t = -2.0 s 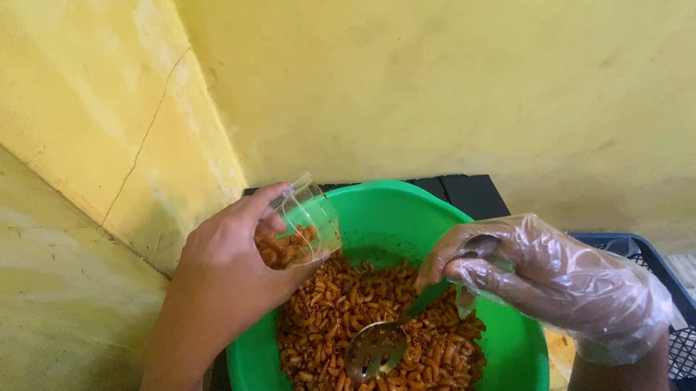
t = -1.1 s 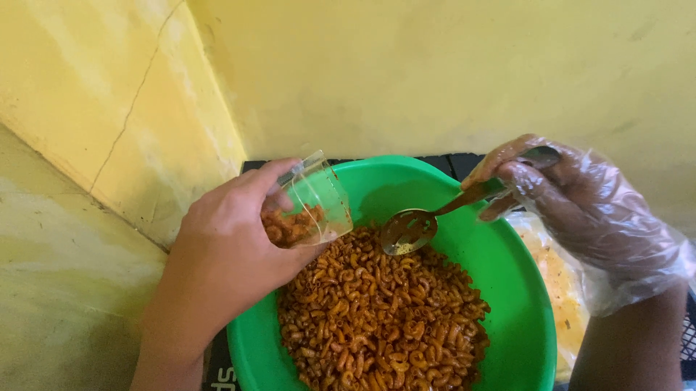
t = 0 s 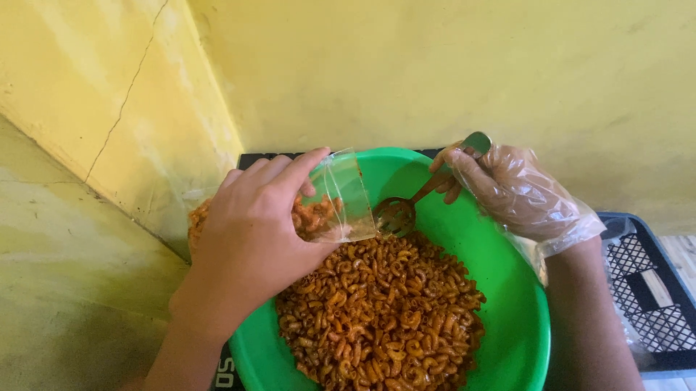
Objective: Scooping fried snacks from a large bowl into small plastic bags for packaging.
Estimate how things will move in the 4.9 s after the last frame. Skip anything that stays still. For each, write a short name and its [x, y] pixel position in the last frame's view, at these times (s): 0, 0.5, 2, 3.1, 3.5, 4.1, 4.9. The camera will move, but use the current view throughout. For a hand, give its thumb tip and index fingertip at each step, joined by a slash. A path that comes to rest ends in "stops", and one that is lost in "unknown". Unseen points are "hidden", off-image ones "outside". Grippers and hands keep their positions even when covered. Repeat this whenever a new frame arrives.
clear plastic snack bag: [318, 211] [316, 208] [310, 208] [292, 191] [299, 194] [313, 218] [293, 195]
slotted metal spoon: [428, 189] [428, 188] [455, 155] [411, 189] [426, 185] [475, 162] [452, 157]
left hand: [341, 238]/[327, 152] [340, 237]/[324, 151] [342, 234]/[312, 152] [330, 213]/[288, 132] [330, 217]/[298, 139] [332, 247]/[321, 163] [333, 217]/[294, 138]
right hand: [447, 154]/[431, 181] [454, 147]/[432, 182] [553, 107]/[501, 135] [436, 163]/[414, 184] [462, 134]/[441, 165] [553, 96]/[530, 132] [563, 141]/[507, 150]

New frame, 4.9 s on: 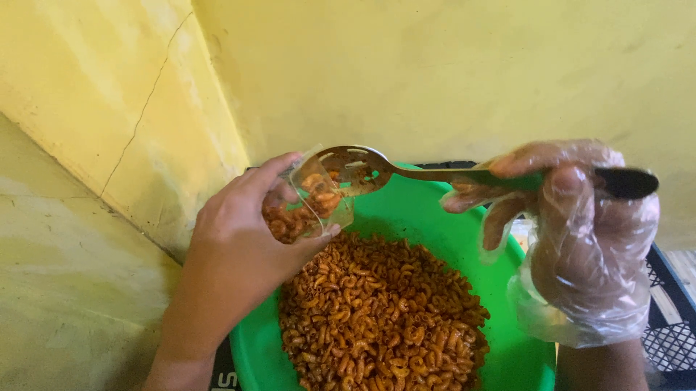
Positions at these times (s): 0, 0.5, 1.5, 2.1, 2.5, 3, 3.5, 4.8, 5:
clear plastic snack bag: [297, 211] [232, 178] [267, 198] [271, 218] [282, 227] [310, 237] [277, 198] [281, 242] [286, 240]
slotted metal spoon: [451, 176] [513, 117] [425, 211] [425, 207] [435, 207] [476, 173] [483, 164] [422, 204] [438, 198]
left hand: [335, 232]/[298, 155] [283, 188]/[236, 125] [309, 218]/[273, 134] [320, 234]/[283, 157] [320, 256]/[295, 174] [337, 258]/[316, 187] [318, 216]/[279, 140] [323, 271]/[299, 176] [323, 276]/[298, 180]
right hand: [558, 163]/[504, 170] [695, 141]/[627, 122] [445, 200]/[428, 204] [458, 160]/[437, 191] [473, 153]/[451, 185] [575, 104]/[540, 148] [686, 205]/[571, 183] [455, 153]/[436, 187] [481, 143]/[460, 173]

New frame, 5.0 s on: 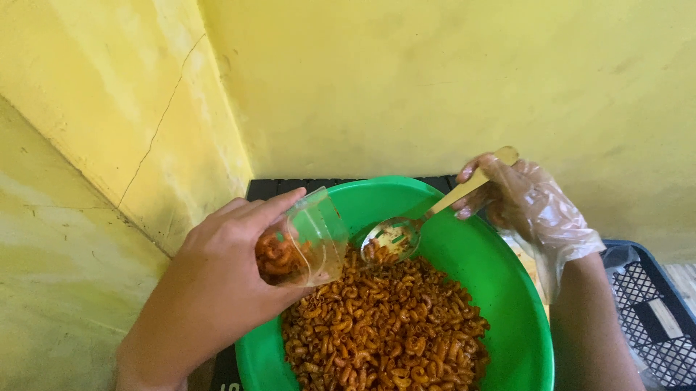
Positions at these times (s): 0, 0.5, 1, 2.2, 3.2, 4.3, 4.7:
clear plastic snack bag: [291, 248] [315, 255] [301, 224] [306, 235] [318, 255] [189, 195] [201, 228]
slotted metal spoon: [437, 209] [480, 192] [452, 205] [414, 219] [476, 196] [532, 168] [519, 176]
left hand: [327, 283]/[304, 190] [337, 290]/[322, 203] [338, 254]/[306, 173] [341, 263]/[321, 207] [324, 282]/[325, 212] [244, 195]/[190, 143] [181, 225]/[213, 136]
right hand: [478, 156]/[459, 184] [563, 125]/[543, 160] [566, 199]/[507, 203] [438, 187]/[417, 214] [555, 126]/[531, 164] [611, 193]/[569, 197] [633, 134]/[583, 155]

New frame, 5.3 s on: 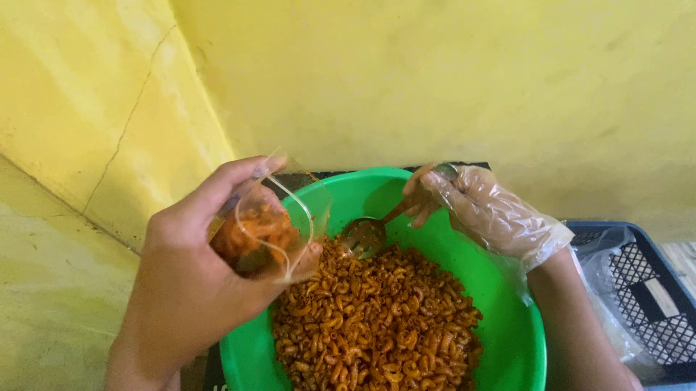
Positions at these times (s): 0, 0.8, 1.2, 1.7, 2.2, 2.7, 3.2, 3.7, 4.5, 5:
clear plastic snack bag: [266, 228] [290, 256] [295, 259] [277, 232] [198, 202] [244, 217] [291, 252] [298, 254] [262, 218] [223, 191]
slotted metal spoon: [397, 212] [414, 217] [458, 191] [436, 187] [493, 143] [400, 211] [411, 210] [449, 189] [449, 202] [427, 212]
left hand: [317, 259]/[288, 169] [309, 292]/[309, 214] [316, 297]/[308, 214] [325, 253]/[291, 190] [255, 228]/[217, 145] [293, 241]/[268, 162] [317, 287]/[312, 200] [310, 292]/[312, 200] [309, 234]/[271, 166] [272, 213]/[227, 136]
right hand: [423, 175]/[404, 202] [445, 154]/[429, 192] [527, 176]/[494, 157] [550, 157]/[489, 173] [683, 124]/[591, 129] [421, 193]/[400, 209] [442, 160]/[423, 190] [500, 134]/[487, 154] [654, 268]/[547, 230] [459, 178]/[436, 190]

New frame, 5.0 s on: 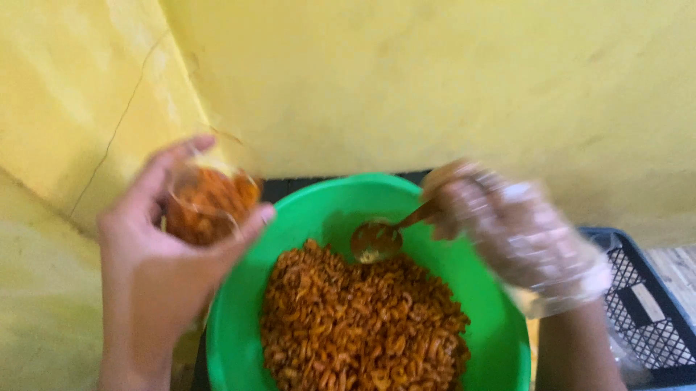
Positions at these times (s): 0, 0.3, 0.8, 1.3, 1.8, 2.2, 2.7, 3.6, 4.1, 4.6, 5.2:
clear plastic snack bag: [211, 200] [225, 210] [252, 213] [257, 213] [258, 216] [278, 259] [289, 261] [200, 213] [238, 219] [262, 237] [285, 253]
slotted metal spoon: [415, 216] [410, 224] [413, 242] [423, 209] [410, 216] [424, 208] [456, 178] [417, 209] [392, 220] [418, 200] [447, 189]
left hand: [260, 220]/[214, 146] [275, 222]/[230, 149] [292, 226]/[246, 155] [295, 229]/[249, 155] [294, 231]/[251, 157] [305, 295]/[291, 198] [310, 299]/[296, 203] [263, 225]/[198, 157] [285, 230]/[239, 163] [297, 258]/[265, 180] [310, 286]/[293, 197]
right hand: [445, 183]/[424, 194] [410, 204]/[404, 213] [416, 200]/[416, 243] [443, 163]/[424, 199] [428, 165]/[416, 198] [456, 142]/[444, 171] [536, 106]/[518, 131] [450, 156]/[427, 187] [411, 184]/[401, 206] [459, 145]/[447, 162] [493, 121]/[479, 148]

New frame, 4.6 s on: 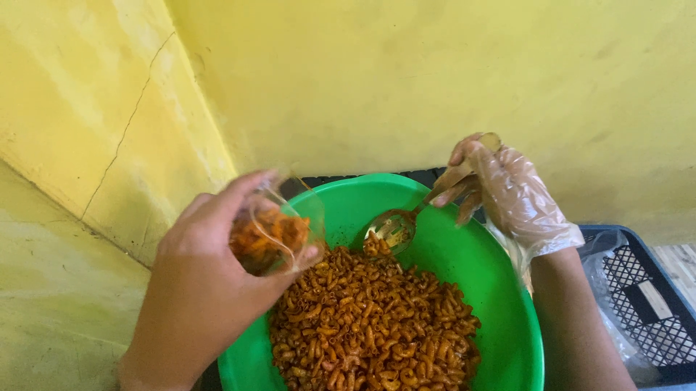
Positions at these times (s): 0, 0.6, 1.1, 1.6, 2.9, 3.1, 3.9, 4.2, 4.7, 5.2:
clear plastic snack bag: [272, 234] [293, 250] [290, 230] [235, 212] [290, 250] [293, 255] [257, 224] [220, 206] [247, 221] [297, 255]
slotted metal spoon: [427, 200] [457, 190] [476, 190] [489, 185] [435, 197] [451, 190] [476, 178] [428, 201] [416, 209] [466, 184]
left hand: [307, 256]/[276, 177] [317, 284]/[303, 195] [322, 249]/[285, 173] [290, 238]/[240, 150] [303, 289]/[298, 193] [309, 293]/[304, 198] [303, 241]/[261, 174] [273, 223]/[229, 157] [291, 240]/[251, 168] [313, 288]/[306, 204]
right hand: [470, 145]/[457, 163] [506, 123]/[491, 149] [641, 188]/[585, 181] [600, 144]/[563, 170] [483, 136]/[472, 155] [496, 149]/[492, 147] [656, 182]/[565, 176] [457, 159]/[442, 178] [449, 155]/[438, 169] [539, 113]/[531, 130]

